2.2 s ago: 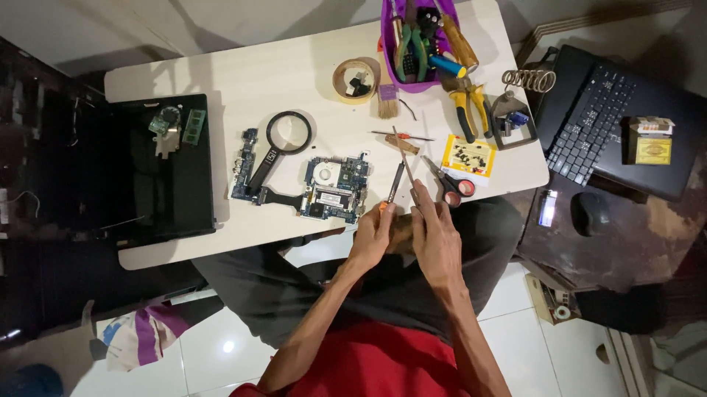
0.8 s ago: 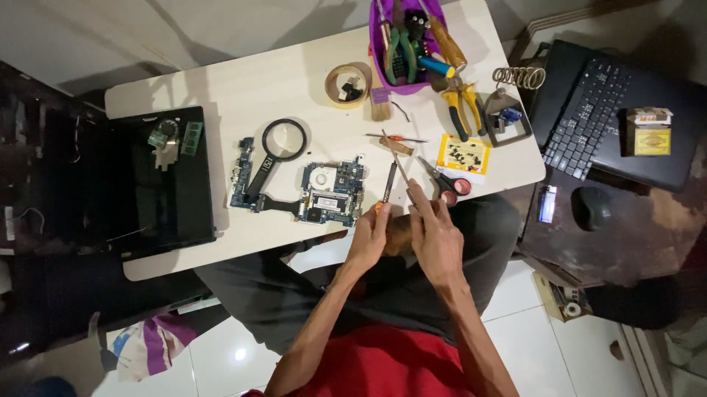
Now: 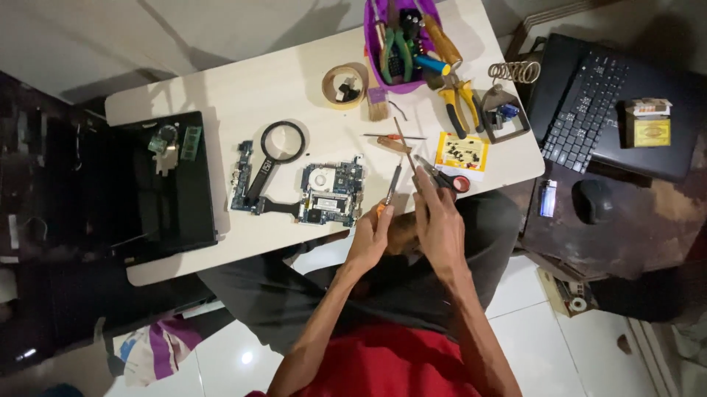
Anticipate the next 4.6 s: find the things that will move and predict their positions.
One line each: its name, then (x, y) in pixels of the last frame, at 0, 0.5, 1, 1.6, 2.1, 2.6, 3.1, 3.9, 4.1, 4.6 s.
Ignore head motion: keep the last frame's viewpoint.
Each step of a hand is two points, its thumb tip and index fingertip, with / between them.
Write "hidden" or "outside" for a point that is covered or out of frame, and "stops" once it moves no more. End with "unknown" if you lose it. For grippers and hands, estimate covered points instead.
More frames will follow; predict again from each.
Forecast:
orange-handled soldering iron: (384, 205) (382, 207) (382, 208) (384, 209) (345, 239) (303, 260) (293, 260) (289, 266) stops
thin metal file with dark handle: (413, 168) (412, 192) (415, 191) (407, 185) (379, 197) (302, 234) (290, 238) (296, 230) (287, 238) (279, 242)
left hand: (392, 208)/(394, 210) (387, 210)/(392, 214) (386, 213)/(393, 215) (390, 213)/(394, 213) (344, 240)/(359, 256) (305, 260)/(326, 274) (297, 258)/(315, 270) (293, 267)/(309, 275) stops
right hand: (417, 198)/(418, 168) (416, 217)/(416, 187) (419, 215)/(418, 187) (413, 213)/(413, 187) (393, 227)/(392, 202) (323, 257)/(315, 234) (312, 260)/(300, 235) (319, 257)/(309, 228) (316, 259)/(301, 233) (304, 263)/(289, 238)

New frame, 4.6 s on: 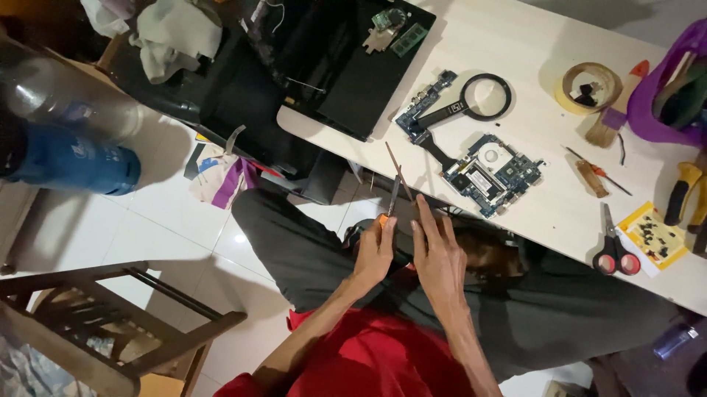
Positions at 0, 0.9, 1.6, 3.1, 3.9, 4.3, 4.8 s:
orange-handled soldering iron: (386, 217) (375, 220) (376, 230) (385, 224) (386, 233) (379, 227) (400, 251)
thin metal file with dark handle: (408, 192) (399, 204) (395, 196) (409, 196) (412, 203) (405, 212) (405, 196)
left hand: (391, 219)/(395, 234) (374, 224)/(388, 235) (380, 231)/(383, 257) (385, 224)/(391, 247) (386, 233)/(392, 254) (374, 223)/(383, 248) (401, 249)/(404, 277)
right hand: (415, 224)/(419, 195) (406, 239)/(409, 209) (405, 232)/(406, 203) (416, 227)/(415, 198) (426, 233)/(424, 205) (413, 243)/(412, 216) (420, 232)/(413, 199)

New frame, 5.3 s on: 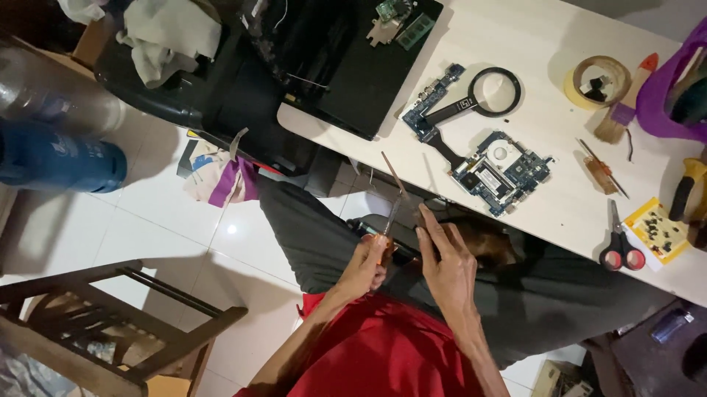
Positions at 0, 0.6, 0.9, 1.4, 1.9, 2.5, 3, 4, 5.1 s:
orange-handled soldering iron: (384, 237) (382, 228) (378, 226) (378, 227) (368, 227) (370, 231) (371, 229) (380, 241) (376, 228)
thin metal file with dark handle: (408, 200) (425, 196) (408, 208) (400, 197) (415, 208) (392, 197) (395, 199) (414, 188) (400, 199)
left hand: (382, 236)/(386, 256) (378, 223)/(385, 249) (375, 219)/(383, 245) (371, 222)/(381, 245) (362, 223)/(369, 248) (364, 224)/(375, 250) (366, 224)/(374, 251) (378, 241)/(383, 257) (365, 219)/(376, 246)
right hand: (421, 231)/(420, 205) (439, 232)/(442, 203) (421, 238)/(420, 212) (412, 226)/(412, 203) (423, 245)/(431, 218) (409, 231)/(406, 206) (408, 228)/(407, 204) (420, 220)/(422, 194) (414, 231)/(414, 204)

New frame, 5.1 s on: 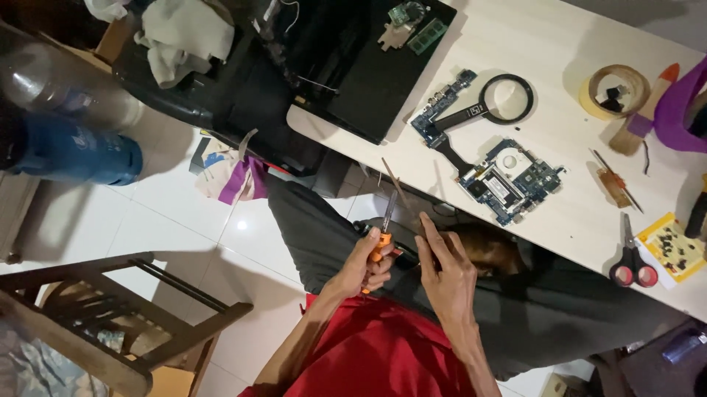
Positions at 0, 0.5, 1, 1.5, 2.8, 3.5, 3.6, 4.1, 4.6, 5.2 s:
orange-handled soldering iron: (383, 234) (383, 235) (380, 230) (386, 223) (390, 225) (387, 210) (390, 212) (379, 201) (382, 204) (385, 214)
thin metal file with dark handle: (408, 206) (404, 196) (426, 193) (412, 192) (417, 194) (418, 192) (419, 186) (435, 197) (420, 189) (416, 187)
left hand: (373, 224)/(382, 251) (375, 225)/(382, 253) (369, 217)/(379, 247) (374, 217)/(382, 245) (378, 214)/(385, 245) (378, 196)/(384, 227) (380, 200)/(386, 230) (368, 193)/(376, 223) (371, 190)/(378, 221) (374, 202)/(381, 232)
right hand: (421, 238)/(422, 212) (416, 226)/(415, 201) (436, 228)/(439, 200) (422, 225)/(428, 199) (428, 224)/(428, 197) (429, 223)/(430, 194) (430, 216)/(430, 188) (441, 233)/(450, 205) (436, 220)/(436, 193) (427, 216)/(427, 190)

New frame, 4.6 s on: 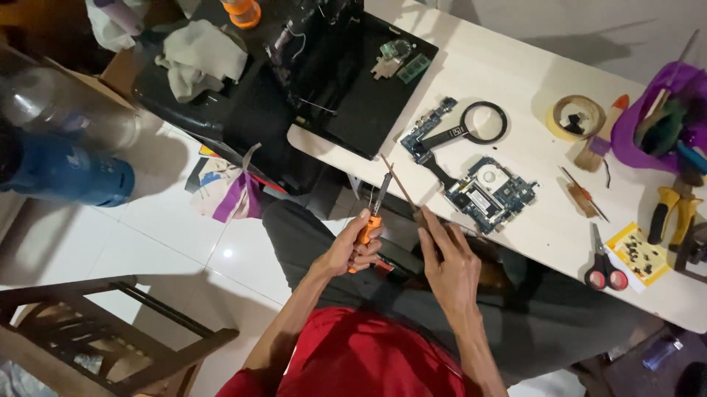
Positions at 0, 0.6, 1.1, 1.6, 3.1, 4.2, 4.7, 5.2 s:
orange-handled soldering iron: (373, 217) (375, 227) (373, 225) (377, 230) (383, 233) (375, 227) (374, 227) (381, 231)
thin metal file with dark handle: (409, 201) (405, 199) (401, 203) (416, 188) (409, 191) (408, 219) (422, 212) (408, 208)
left hand: (363, 204)/(369, 234) (366, 216)/(372, 245) (368, 215)/(373, 243) (373, 220)/(378, 248) (376, 224)/(380, 252) (362, 221)/(369, 249) (361, 221)/(368, 250) (368, 221)/(375, 250)
right hand: (424, 229)/(423, 204) (415, 226)/(415, 202) (413, 233)/(411, 209) (419, 214)/(422, 189) (417, 219)/(419, 196) (418, 248)/(426, 234) (435, 244)/(442, 231) (418, 233)/(427, 223)

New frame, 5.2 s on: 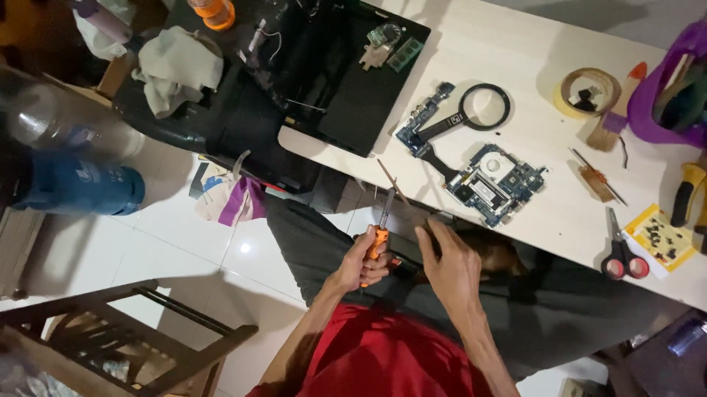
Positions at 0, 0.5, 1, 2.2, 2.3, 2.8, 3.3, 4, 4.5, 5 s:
left hand: (366, 220)/(377, 248) (363, 219)/(374, 248) (367, 220)/(377, 248) (375, 213)/(397, 232) (375, 213)/(397, 235) (372, 214)/(387, 232) (375, 221)/(390, 240) (370, 220)/(390, 239) (367, 209)/(390, 230) (367, 209)/(393, 224)
right hand: (417, 231)/(428, 219) (417, 234)/(425, 224) (413, 234)/(424, 221) (425, 226)/(433, 212) (426, 226)/(434, 208) (414, 228)/(424, 213) (414, 227)/(424, 212) (613, 273)/(602, 283) unknown

